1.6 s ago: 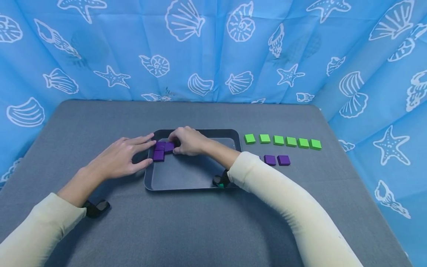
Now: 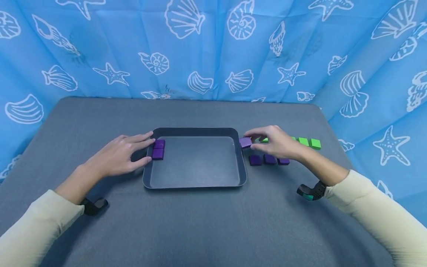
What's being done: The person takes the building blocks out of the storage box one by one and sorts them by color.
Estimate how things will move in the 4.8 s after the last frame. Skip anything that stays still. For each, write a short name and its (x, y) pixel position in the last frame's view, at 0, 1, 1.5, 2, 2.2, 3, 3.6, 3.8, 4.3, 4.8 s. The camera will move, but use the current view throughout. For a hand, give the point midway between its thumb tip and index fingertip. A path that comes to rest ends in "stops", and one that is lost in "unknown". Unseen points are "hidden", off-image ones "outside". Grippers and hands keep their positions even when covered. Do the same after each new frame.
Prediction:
purple block: (246, 142) (293, 152) (296, 159) stops
right hand: (252, 142) (299, 152) (302, 160) (302, 160) (302, 161) (267, 136) (208, 137) (198, 141) (179, 151) (169, 156)

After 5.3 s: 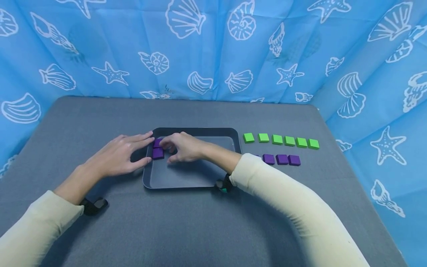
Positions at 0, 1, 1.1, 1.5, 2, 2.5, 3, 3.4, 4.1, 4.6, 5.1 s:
purple block: (157, 154) (156, 155) (156, 155) (159, 156) (178, 153) (213, 151) (238, 153) (258, 143) (290, 149) (302, 155) (306, 159)
right hand: (167, 154) (163, 154) (162, 154) (163, 154) (183, 152) (218, 150) (243, 152) (264, 143) (296, 149) (309, 155) (313, 159)

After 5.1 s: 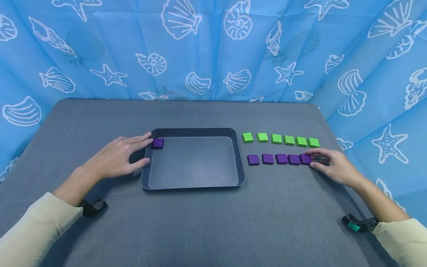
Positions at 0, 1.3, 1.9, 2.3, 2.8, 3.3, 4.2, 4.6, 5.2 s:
purple block: (157, 143) (157, 143) (157, 143) (157, 143) (157, 143) (157, 143) (158, 145) (167, 146) (195, 148)
right hand: (312, 158) (259, 134) (213, 132) (196, 139) (176, 145) (167, 143) (163, 143) (171, 144) (200, 147)

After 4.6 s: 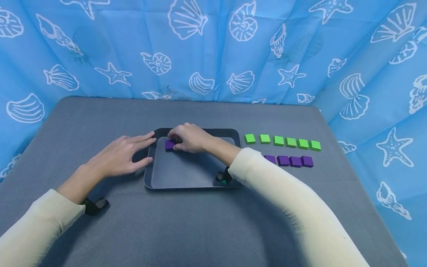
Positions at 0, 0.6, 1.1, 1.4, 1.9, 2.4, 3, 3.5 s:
purple block: (170, 145) (198, 148) (228, 138) (246, 136) (270, 141) (297, 147) (316, 156) (320, 162)
right hand: (174, 143) (203, 147) (233, 137) (251, 135) (276, 140) (303, 147) (324, 155) (327, 161)

